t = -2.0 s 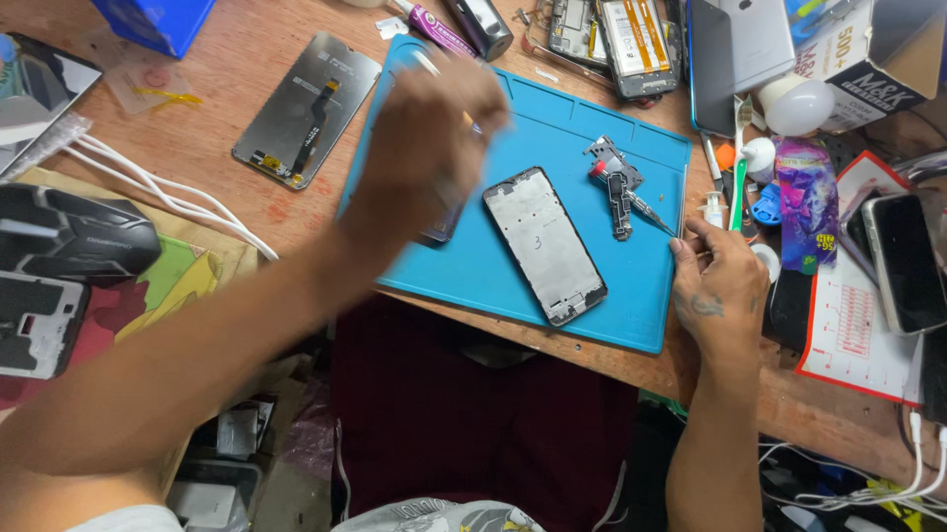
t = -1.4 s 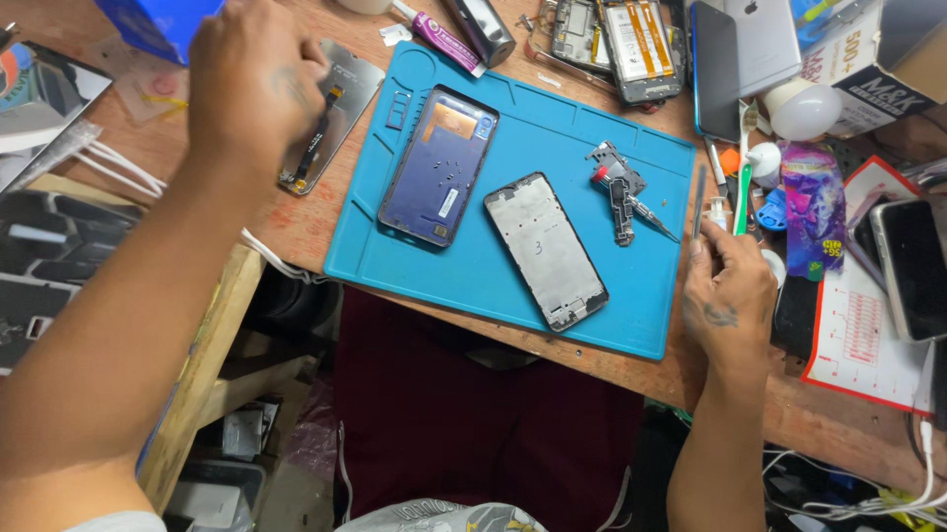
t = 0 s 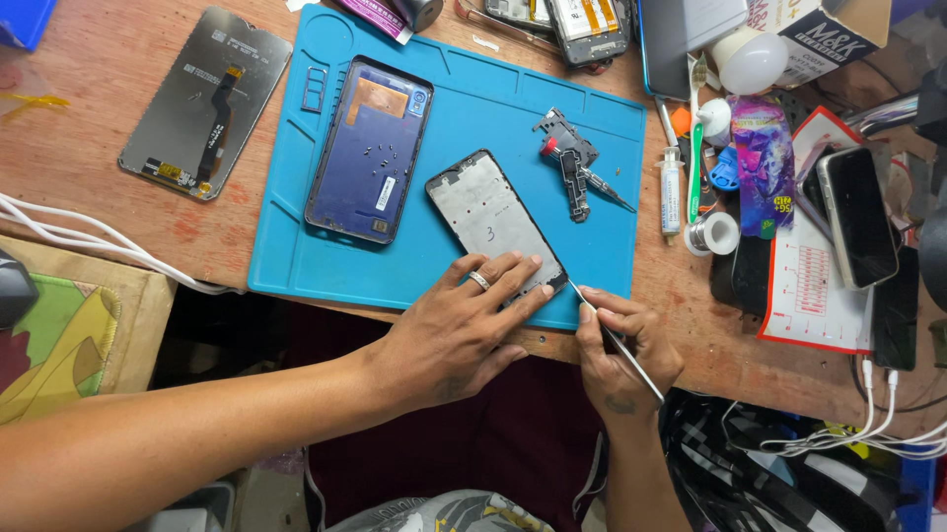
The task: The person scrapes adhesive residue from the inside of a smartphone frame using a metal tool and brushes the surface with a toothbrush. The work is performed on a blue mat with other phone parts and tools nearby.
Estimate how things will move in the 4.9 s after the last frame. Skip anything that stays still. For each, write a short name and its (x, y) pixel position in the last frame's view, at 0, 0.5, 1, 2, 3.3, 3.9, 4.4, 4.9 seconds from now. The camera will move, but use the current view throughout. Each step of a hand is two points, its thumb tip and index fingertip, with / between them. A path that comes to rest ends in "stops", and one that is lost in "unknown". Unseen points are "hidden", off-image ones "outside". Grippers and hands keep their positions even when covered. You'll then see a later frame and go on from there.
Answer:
thin metal scraping tool: (618, 343) (609, 342) (613, 336) (601, 333) (599, 325) (597, 322) (581, 296) (584, 305)
left hand: (519, 354)/(542, 291) (521, 349)/(541, 289) (518, 350)/(540, 291) (525, 322)/(531, 266) (521, 320)/(531, 270) (521, 322)/(529, 272) (525, 321)/(526, 266) (527, 307)/(490, 192)
right hand: (587, 305)/(605, 318) (579, 305)/(598, 322) (581, 303)/(594, 312) (583, 310)/(581, 301) (579, 303)/(579, 288) (575, 301)/(576, 286) (563, 278)/(562, 258) (565, 280)/(564, 264)

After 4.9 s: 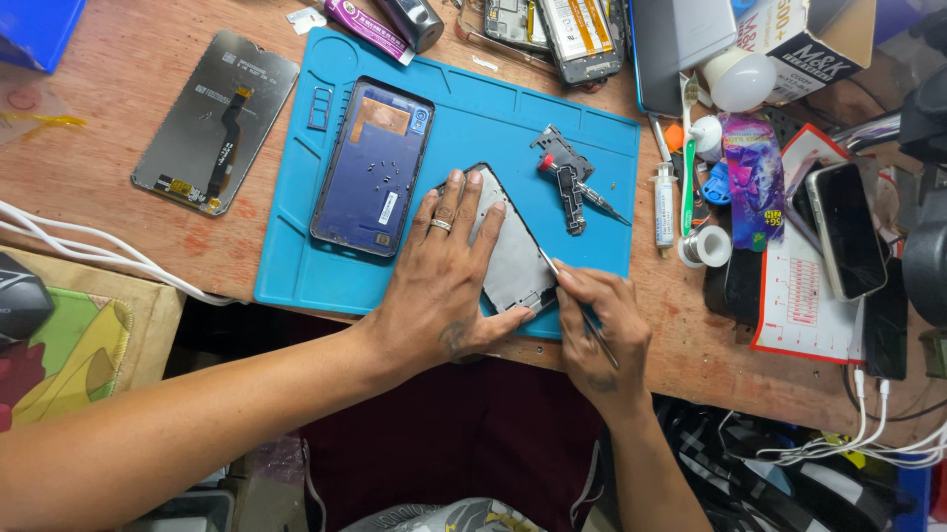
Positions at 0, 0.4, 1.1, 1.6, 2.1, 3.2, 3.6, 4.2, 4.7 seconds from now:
smartphone frame with silver inner plate: (500, 244) (501, 244) (508, 269) stops
thin metal scraping tool: (582, 310) (581, 300) (575, 309) (562, 278) (560, 274) (561, 289) (548, 265) (554, 275) (552, 273)
left hand: (526, 312)/(490, 202) (526, 313)/(482, 196) (526, 343)/(495, 223) stops
right hand: (562, 286)/(562, 270) (561, 275)/(557, 259) (560, 295)/(558, 280) (545, 259)/(542, 243) (540, 250)/(540, 233) (553, 300)/(544, 270) (542, 272)/(533, 240) (553, 285)/(542, 259) (550, 283)/(540, 255)

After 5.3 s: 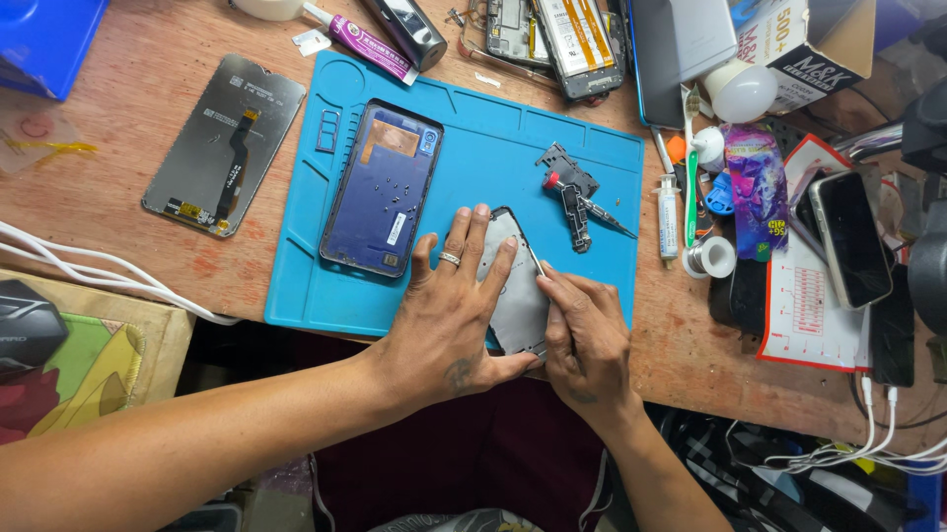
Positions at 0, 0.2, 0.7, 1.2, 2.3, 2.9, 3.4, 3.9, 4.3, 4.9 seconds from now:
smartphone frame with silver inner plate: (511, 287) (510, 288) (511, 291) (511, 290) (508, 293) (512, 293) (517, 292) (520, 298) (529, 312) (524, 306)
thin metal scraping tool: (555, 291) (553, 289) (550, 271) (552, 285) (549, 275) (555, 279) (570, 262) (597, 249) (613, 288) (605, 291)
left hand: (531, 364)/(500, 245) (530, 362)/(501, 244) (521, 351)/(503, 242) (523, 352)/(503, 243) (523, 352)/(502, 242) (523, 353)/(503, 242) (522, 355)/(504, 243) (524, 366)/(506, 249) (526, 268)/(530, 229) (508, 225)/(523, 216)
right hand: (555, 303)/(542, 276) (551, 297)/(538, 271) (547, 281)/(538, 254) (550, 292)/(537, 265) (542, 281)/(532, 249) (546, 282)/(535, 250) (557, 247)/(537, 225) (596, 240)/(571, 221) (617, 279)/(592, 258) (602, 281)/(581, 261)

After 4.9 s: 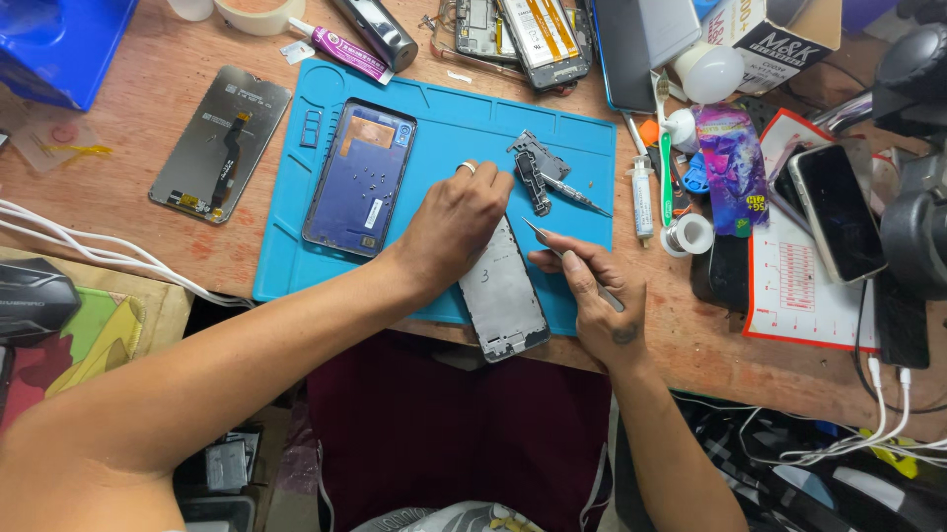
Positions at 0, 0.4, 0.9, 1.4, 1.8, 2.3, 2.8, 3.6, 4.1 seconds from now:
smartphone frame with silver inner plate: (497, 284) (499, 283) (496, 284) (498, 285) (499, 289) (498, 283) (472, 278) (463, 290) (460, 290)
thin metal scraping tool: (576, 266) (577, 268) (578, 267) (578, 268) (577, 277) (593, 258) (539, 330) (568, 336) (561, 331)
left hand: (482, 209)/(492, 199) (492, 204)/(493, 190) (489, 204)/(490, 194) (506, 177)/(492, 176) (513, 232)/(510, 217) (490, 290)/(462, 278) (495, 330)/(461, 242) (485, 317)/(469, 262) (486, 320)/(467, 264)
right hand: (570, 255)/(551, 239) (573, 257)/(553, 239) (576, 257)/(554, 241) (575, 258)/(555, 240) (564, 277)/(553, 260) (588, 254)/(572, 235) (532, 326)/(517, 295) (560, 319)/(547, 308) (552, 313)/(541, 300)

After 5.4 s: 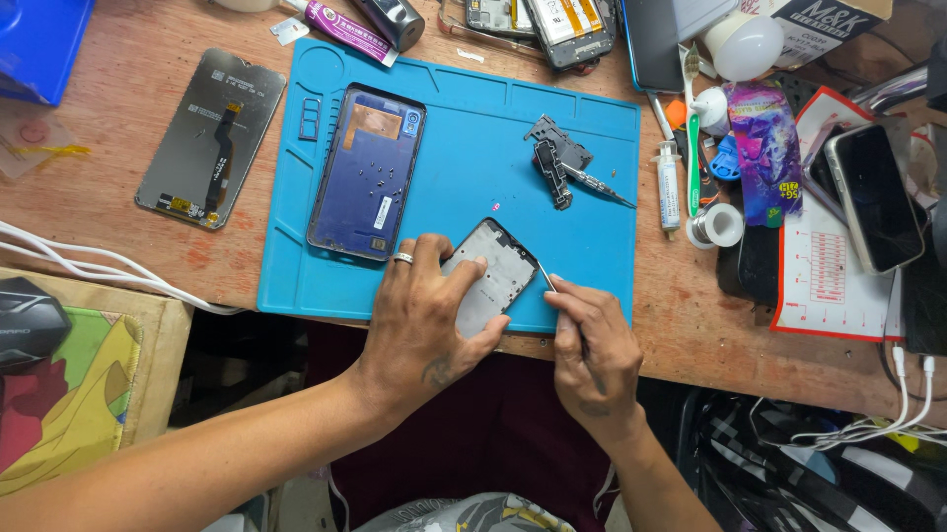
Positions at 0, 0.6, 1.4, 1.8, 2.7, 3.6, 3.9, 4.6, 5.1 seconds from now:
smartphone frame with silver inner plate: (469, 287) (468, 290) (468, 292) (467, 292) (475, 293) (470, 299) (468, 333) stops
thin metal scraping tool: (574, 322) (586, 302) (579, 299) (578, 300) (583, 311) (585, 325) (585, 319) (548, 321) (552, 317)
left hand: (501, 325)/(474, 265) (500, 329)/(472, 269) (501, 329)/(472, 271) (498, 328)/(470, 271) (498, 328)/(469, 283) (500, 326)/(460, 267) (486, 296)/(454, 226) (480, 283)/(454, 237) (481, 284)/(451, 231)
right hand: (563, 309)/(552, 294) (570, 301)/(553, 279) (561, 303)/(548, 277) (562, 300)/(548, 276) (573, 303)/(554, 292) (576, 311)/(559, 303) (571, 306)/(556, 294) (534, 303)/(526, 295) (537, 299)/(528, 293)

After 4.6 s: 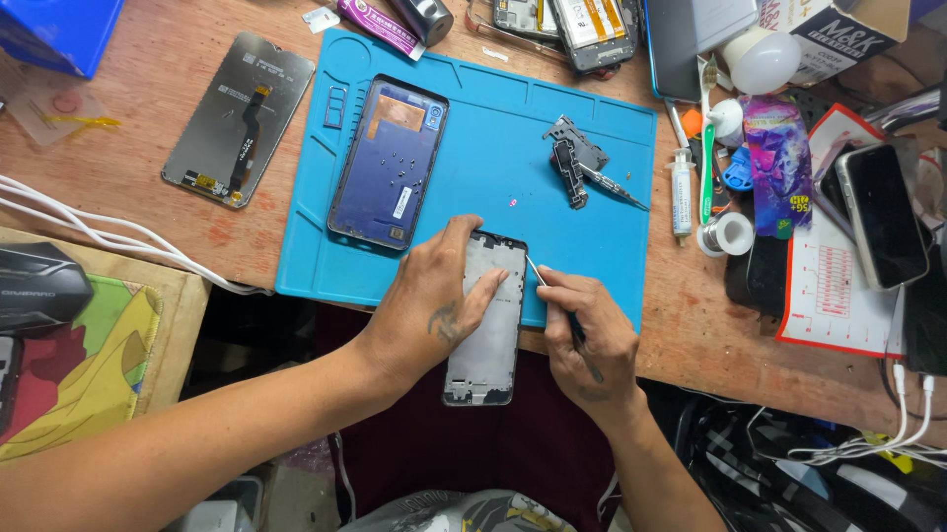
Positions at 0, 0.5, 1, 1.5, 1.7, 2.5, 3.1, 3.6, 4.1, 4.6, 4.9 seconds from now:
thin metal scraping tool: (565, 313) (569, 310) (577, 293) (581, 293) (579, 296) (594, 292) (593, 294) (584, 290) (586, 296) (581, 295) (587, 281)
left hand: (501, 270)/(477, 223) (501, 272)/(474, 218) (501, 279)/(465, 218) (509, 287)/(472, 215) (522, 313)/(470, 227) (523, 312)/(476, 220) stops
right hand: (552, 294)/(545, 286) (556, 291)/(547, 284) (566, 288)/(551, 277) (560, 291)/(548, 269) (556, 298)/(543, 274) (581, 281)/(563, 268) (575, 279)/(560, 266) (570, 274)/(556, 260) (570, 278)/(556, 265) (566, 274)/(553, 260) (568, 272)/(551, 255)

